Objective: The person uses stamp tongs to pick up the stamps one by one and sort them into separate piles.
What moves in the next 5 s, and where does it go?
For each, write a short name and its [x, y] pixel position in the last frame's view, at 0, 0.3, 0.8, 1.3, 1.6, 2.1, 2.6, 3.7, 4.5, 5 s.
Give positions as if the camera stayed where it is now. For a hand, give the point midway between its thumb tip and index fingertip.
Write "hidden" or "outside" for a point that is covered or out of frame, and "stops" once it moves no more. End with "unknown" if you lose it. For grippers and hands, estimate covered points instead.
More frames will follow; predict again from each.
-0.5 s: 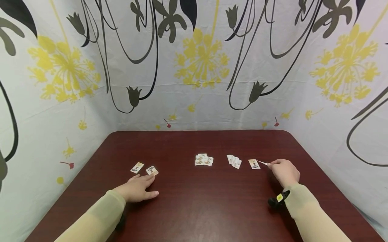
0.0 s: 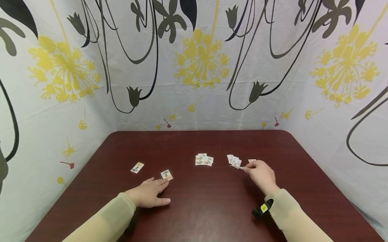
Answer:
metal stamp tongs: [240, 167] [228, 175] [217, 181] [215, 181] [215, 182] [212, 183] [212, 183] [214, 186] stops
orange and white picture stamp: [167, 175] [174, 178] [188, 183] [199, 187] [199, 187] [199, 187] [199, 187] [200, 186] [201, 187] [202, 189]
left hand: [173, 192] [180, 197] [192, 203] [202, 206] unknown
right hand: [248, 169] [237, 177] [226, 181] [224, 182] [224, 182] [221, 184] [220, 184] [223, 187] stops

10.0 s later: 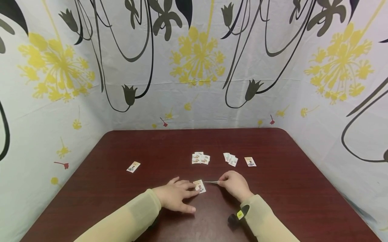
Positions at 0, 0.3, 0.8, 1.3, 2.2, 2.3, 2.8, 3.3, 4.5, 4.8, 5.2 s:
metal stamp tongs: [212, 182] [212, 183] [213, 183] [218, 181] [236, 175] [238, 174] [250, 170] [261, 169] [261, 170] [245, 173] [228, 178]
orange and white picture stamp: [199, 186] [200, 186] [201, 185] [206, 183] [224, 175] [226, 174] [238, 170] [249, 168] stops
orange and white picture stamp: [133, 167] [133, 167] [133, 167] [133, 167] [136, 167] [138, 167] [153, 170] [166, 175] [183, 184] [185, 184] [190, 185]
left hand: [202, 201] [202, 200] [202, 199] [188, 190] [145, 174] [147, 175] [160, 179] [174, 185] [188, 195] [190, 195] [196, 197]
right hand: [222, 183] [221, 184] [222, 185] [226, 182] [245, 177] [247, 177] [259, 173] [270, 172] [268, 172] [254, 176] [237, 179]

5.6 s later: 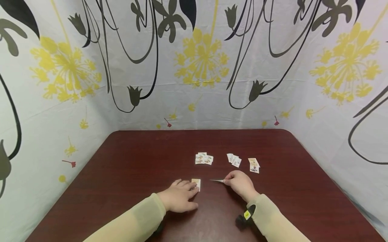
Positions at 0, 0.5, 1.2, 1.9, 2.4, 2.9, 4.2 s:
metal stamp tongs: [218, 180] [210, 183] [209, 185] [210, 186] [211, 187] [212, 186] [247, 173]
orange and white picture stamp: [196, 185] [196, 185] [197, 187] [197, 187] [198, 188] hidden [234, 172]
right hand: [228, 182] [218, 183] [218, 186] [219, 187] [220, 189] [221, 188] [256, 176]

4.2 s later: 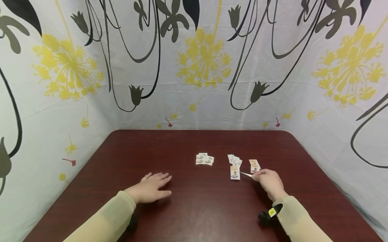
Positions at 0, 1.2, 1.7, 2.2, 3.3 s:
metal stamp tongs: [247, 175] [270, 171] [273, 172] [273, 173] hidden
orange and white picture stamp: [235, 173] [258, 167] stops
left hand: [175, 184] [157, 177] stops
right hand: [257, 178] [280, 176] [284, 179] [288, 180] unknown

